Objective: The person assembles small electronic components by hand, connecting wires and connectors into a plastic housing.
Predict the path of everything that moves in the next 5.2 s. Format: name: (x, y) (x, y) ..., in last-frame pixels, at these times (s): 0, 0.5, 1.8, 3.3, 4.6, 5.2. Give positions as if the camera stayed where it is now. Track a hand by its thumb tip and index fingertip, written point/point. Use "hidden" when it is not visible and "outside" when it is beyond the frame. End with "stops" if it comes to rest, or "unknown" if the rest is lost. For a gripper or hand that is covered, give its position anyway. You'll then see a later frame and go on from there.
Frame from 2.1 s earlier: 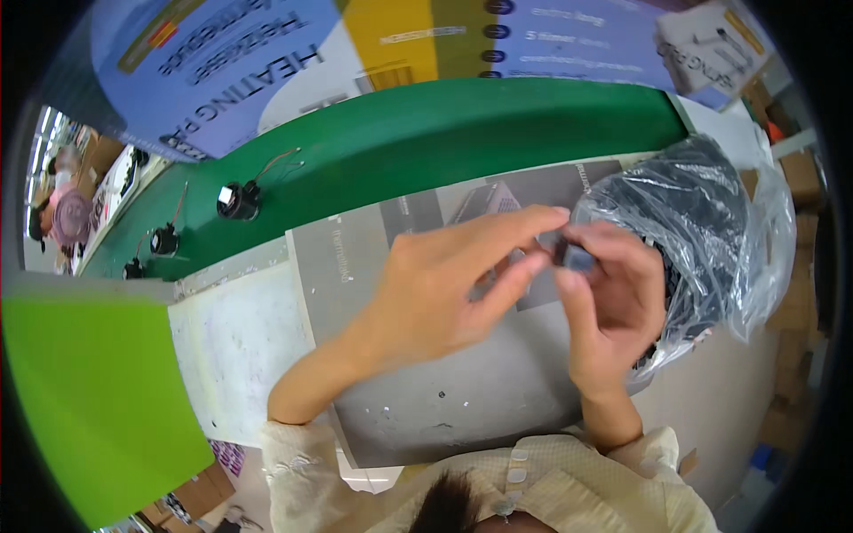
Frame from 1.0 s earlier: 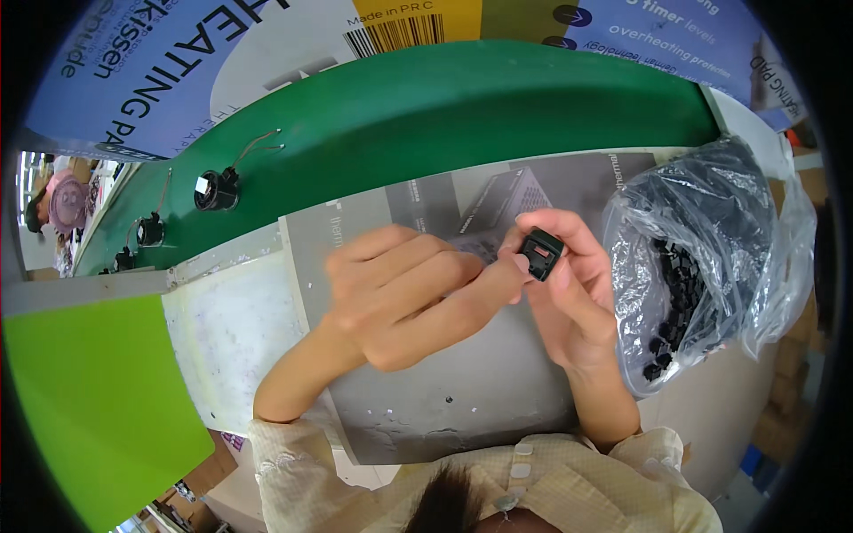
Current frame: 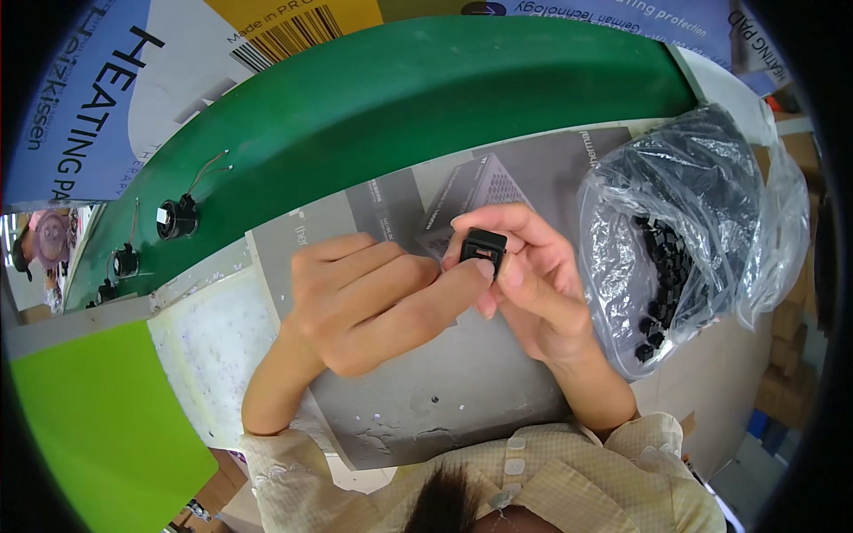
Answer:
small black square plastic housing: (482, 252) (474, 254) (455, 260) (471, 246) (496, 230) (484, 232)
left hand: (444, 277)/(461, 272) (456, 266)/(449, 226) (441, 259)/(432, 243) (427, 275)/(434, 234) (442, 255)/(455, 238) (433, 260)/(475, 251)
right hand: (505, 268)/(456, 209) (485, 276)/(463, 211) (467, 276)/(450, 222) (484, 261)/(464, 203) (527, 230)/(459, 196) (513, 242)/(452, 203)

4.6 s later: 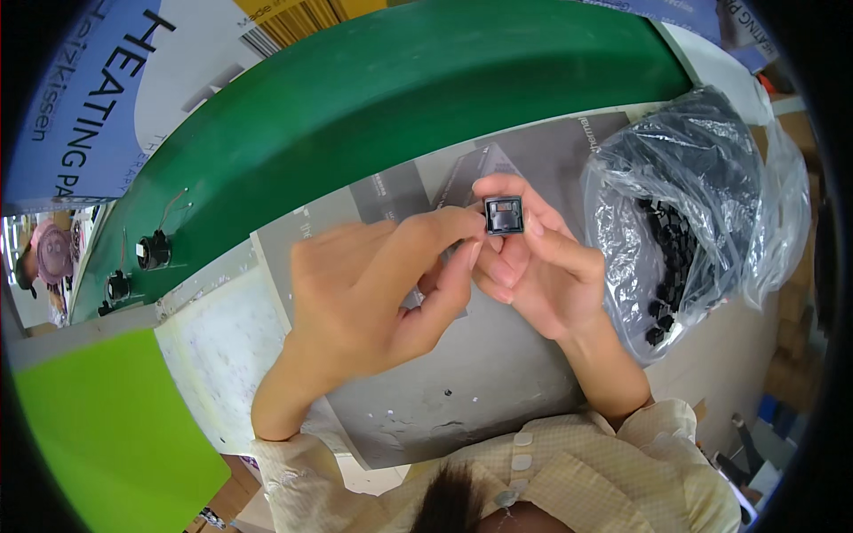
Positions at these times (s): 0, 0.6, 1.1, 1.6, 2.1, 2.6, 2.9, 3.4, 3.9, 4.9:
small black square plastic housing: (503, 215) (491, 217) (486, 218) (489, 226) (483, 235) (469, 248) (468, 252) (472, 241) (472, 238) (466, 248)
left hand: (449, 242)/(463, 223) (441, 248)/(483, 235) (456, 241)/(467, 232) (441, 241)/(447, 218) (453, 258)/(446, 237) (450, 265)/(428, 253) (449, 268)/(427, 256) (423, 250)/(420, 245) (405, 283)/(414, 251) (413, 267)/(410, 263)
right hand: (534, 213)/(464, 183) (521, 225)/(457, 190) (508, 229)/(463, 183) (524, 222)/(461, 199) (518, 224)/(455, 202) (492, 250)/(449, 219) (488, 244)/(443, 225) (501, 233)/(447, 214) (494, 253)/(451, 198) (472, 273)/(446, 211)

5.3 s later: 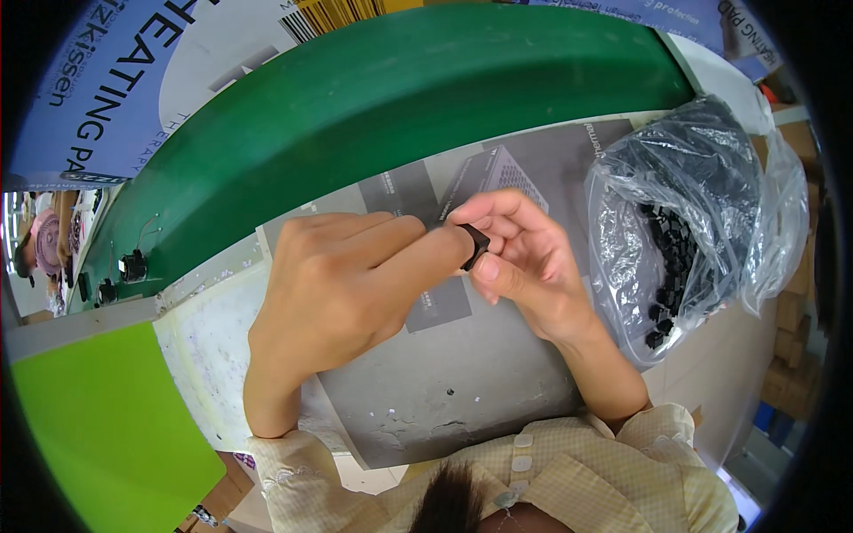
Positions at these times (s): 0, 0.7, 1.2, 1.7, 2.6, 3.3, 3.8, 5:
small black square plastic housing: (472, 247) (489, 231) (488, 224) (495, 232) (496, 211) (506, 209) (512, 208) (518, 217)
left hand: (433, 265)/(434, 253) (460, 257)/(462, 251) (458, 256)/(466, 245) (467, 254)/(470, 256) (439, 243)/(472, 211) (465, 255)/(489, 206) (470, 254)/(503, 206) (464, 250)/(496, 209)
right hand: (476, 265)/(454, 210) (494, 249)/(468, 195) (502, 242)/(475, 191) (523, 246)/(474, 200) (523, 205)/(461, 188) (536, 189)/(468, 187) (542, 188)/(472, 185) (552, 200)/(478, 190)

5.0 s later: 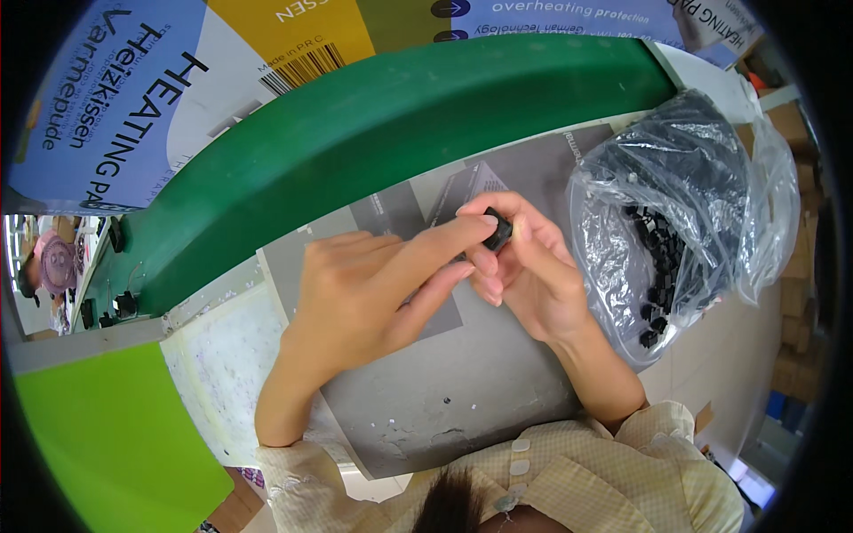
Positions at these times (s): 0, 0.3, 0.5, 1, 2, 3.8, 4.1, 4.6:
small black square plastic housing: (494, 229) (487, 225) (473, 248) (479, 248) (492, 245) (512, 239) (513, 238) (514, 259)
left hand: (448, 264)/(472, 224) (441, 268)/(455, 245) (423, 262)/(438, 248) (449, 275)/(457, 250) (450, 269)/(474, 242) (468, 329)/(475, 239) (473, 326)/(485, 250) (448, 359)/(479, 282)
right hand: (524, 211)/(456, 207) (497, 243)/(470, 196) (466, 270)/(466, 219) (468, 268)/(474, 222) (481, 257)/(483, 218) (500, 245)/(505, 214) (500, 252)/(515, 220) (494, 264)/(520, 237)

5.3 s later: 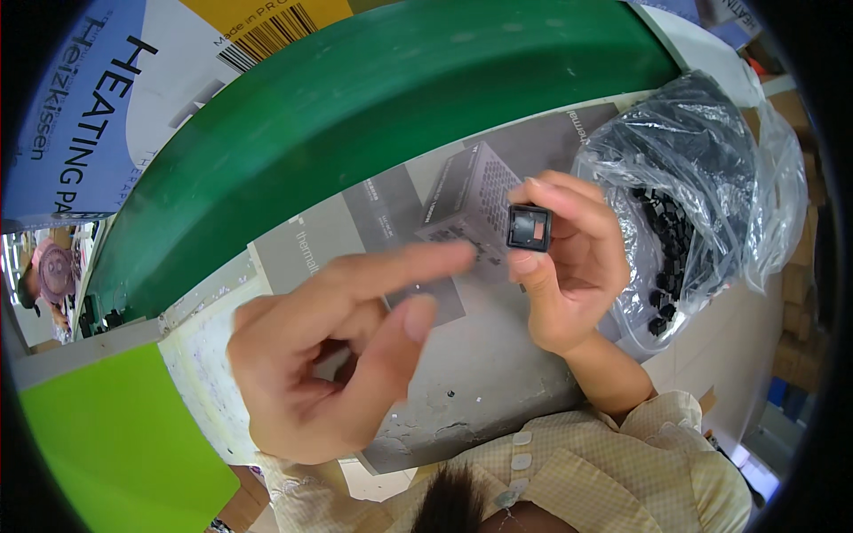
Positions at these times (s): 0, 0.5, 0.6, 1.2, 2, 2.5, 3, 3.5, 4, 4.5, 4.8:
small black square plastic housing: (529, 228) (497, 269) (495, 276) (477, 258) (467, 263) (447, 248) (474, 274) (485, 249) (501, 229) (498, 247) (499, 251)
left hand: (418, 315)/(430, 267) (449, 292)/(468, 209) (455, 297)/(476, 215) (416, 273)/(463, 210) (428, 281)/(467, 229) (430, 248)/(418, 205) (459, 286)/(454, 233) (451, 252)/(468, 225) (460, 237)/(483, 220) (458, 243)/(475, 241) (454, 248)/(473, 242)
right hand: (497, 254)/(530, 194) (484, 293)/(517, 182) (486, 294)/(528, 173) (491, 264)/(491, 191) (482, 245)/(491, 173) (469, 301)/(483, 268) (478, 289)/(495, 272) (493, 276)/(496, 212) (497, 250)/(499, 205) (499, 267)/(496, 212) (494, 268)/(493, 219)

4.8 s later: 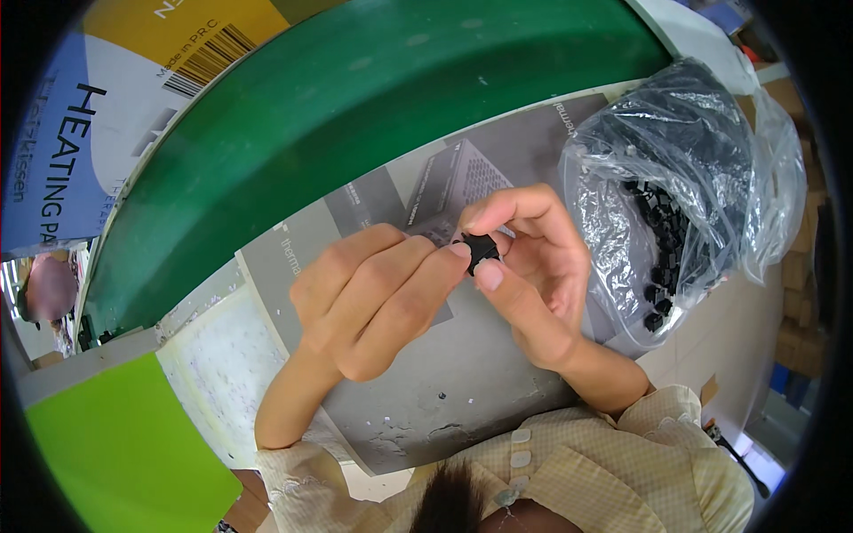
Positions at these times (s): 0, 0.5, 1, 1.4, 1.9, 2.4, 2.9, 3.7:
small black square plastic housing: (480, 252) (483, 252) (482, 256) (470, 249) (465, 240) (480, 263) (481, 269) (493, 272)
left hand: (435, 249)/(451, 244) (445, 254)/(448, 250) (445, 255)/(457, 248) (452, 257)/(448, 238) (449, 254)/(438, 217) (452, 281)/(468, 241) (455, 268)/(469, 237) (467, 271)/(482, 256)
right hand: (475, 270)/(473, 219) (479, 270)/(476, 220) (480, 270)/(476, 220) (484, 269)/(462, 206) (486, 260)/(469, 200) (484, 259)/(486, 176) (476, 279)/(481, 171) (485, 282)/(476, 205)

